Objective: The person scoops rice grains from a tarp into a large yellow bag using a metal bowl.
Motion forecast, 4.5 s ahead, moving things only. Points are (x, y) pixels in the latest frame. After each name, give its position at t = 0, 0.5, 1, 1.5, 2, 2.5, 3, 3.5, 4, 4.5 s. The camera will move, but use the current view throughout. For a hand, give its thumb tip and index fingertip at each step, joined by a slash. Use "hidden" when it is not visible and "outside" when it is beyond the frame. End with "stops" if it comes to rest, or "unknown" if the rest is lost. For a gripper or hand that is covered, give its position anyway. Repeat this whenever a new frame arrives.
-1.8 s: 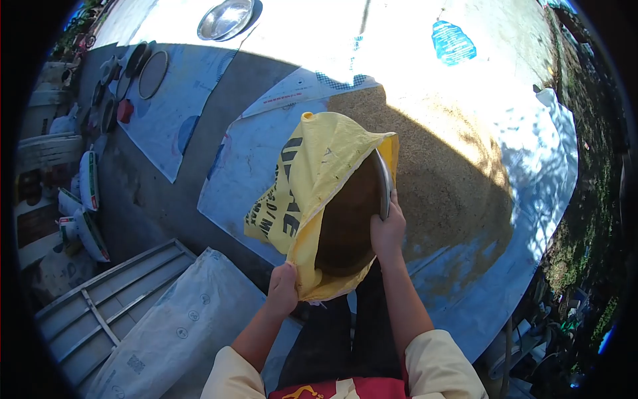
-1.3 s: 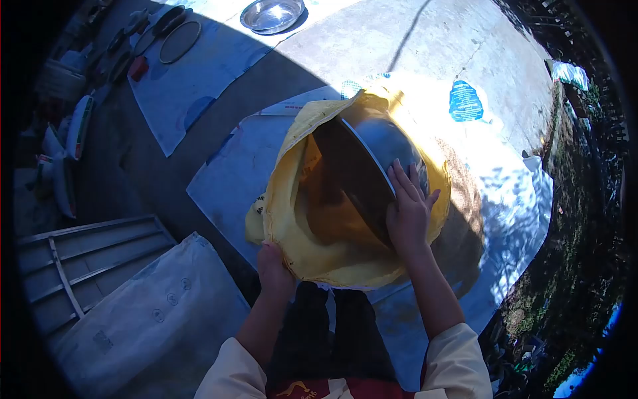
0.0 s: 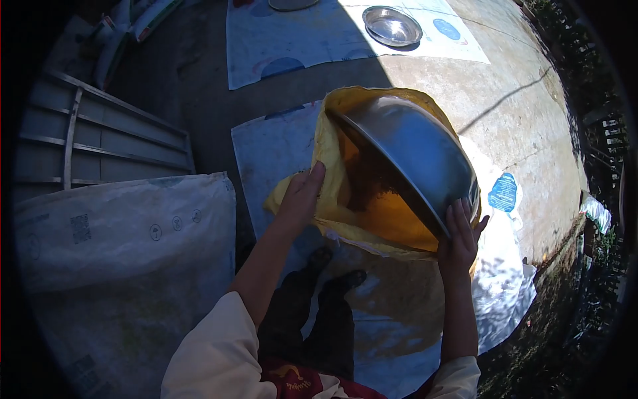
large yellow woven bag: (359, 190) (366, 194) (358, 205) (413, 209) (408, 229) (393, 220) stops
large metal bowl: (411, 162) (426, 170) (462, 215) (483, 296) (426, 350) (376, 354) (354, 352) (387, 326) (381, 309) (406, 311)
left hand: (318, 163)/(336, 176) (330, 171)/(344, 183) (387, 177)/(385, 186) (433, 221)/(420, 221) (442, 222)/(436, 221) (380, 306)/(370, 295) (333, 331)/(331, 325) (366, 308)/(364, 304) (355, 300)/(356, 292) (384, 300)/(386, 292)
right hand: (451, 230)/(447, 212) (459, 233)/(458, 214) (482, 277)/(497, 259) (470, 340)/(475, 338) (408, 380)/(407, 379) (360, 382)/(359, 380) (353, 379)/(353, 378) (389, 351)/(390, 349) (384, 336)/(386, 333) (401, 341)/(404, 338)

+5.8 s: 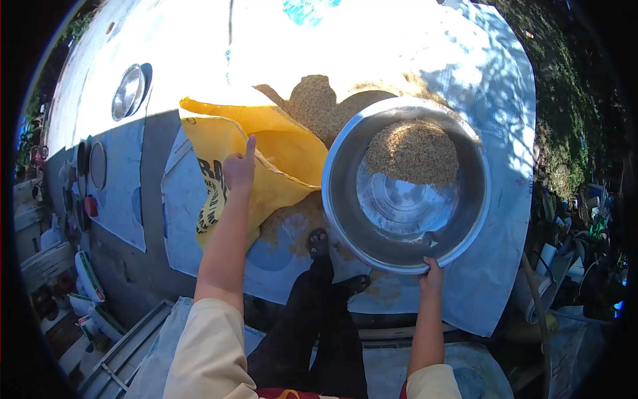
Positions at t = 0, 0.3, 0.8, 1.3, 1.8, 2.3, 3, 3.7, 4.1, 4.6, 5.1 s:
large yellow woven bag: (251, 165) (239, 162) (215, 194) (218, 206) (218, 218) (227, 210) (239, 187) (242, 227) (214, 263) (195, 315) (98, 289)
large metal bowl: (406, 186) (361, 118) (219, 127) (152, 178) (137, 201) (143, 197) (368, 100) (372, 121) stops
left hand: (256, 142)/(250, 167) (250, 138)/(243, 153) (197, 172)/(209, 180) (156, 222)/(169, 220) (147, 235)/(157, 229) (159, 233)/(170, 232) (180, 261)/(188, 259) (177, 322)/(185, 317) (129, 372)/(134, 364) outside/(138, 394) unknown
right hand: (427, 258)/(432, 247) (415, 196)/(421, 184) (311, 153)/(310, 132) (258, 177)/(227, 153) (233, 183)/(195, 171) (242, 168)/(200, 156) (401, 144)/(398, 144) (266, 179)/(275, 180) (184, 244)/(189, 243) outside unknown

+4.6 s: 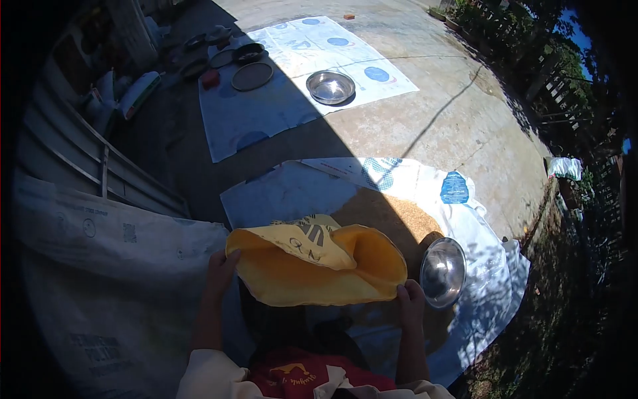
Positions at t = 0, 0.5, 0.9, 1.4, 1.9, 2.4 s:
large yellow woven bag: (314, 262) (259, 166) (299, 167) (357, 213) (330, 206) (264, 151)
left hand: (237, 251)/(242, 253) (217, 128)/(226, 137) (269, 144)/(273, 152) (264, 219)/(264, 214) (219, 232)/(212, 237) (184, 187)/(187, 192)
right hand: (401, 285)/(399, 284) (403, 140)/(399, 142) (431, 149)/(426, 153) (454, 230)/(451, 232) (420, 159)/(423, 159) (279, 116)/(291, 109)

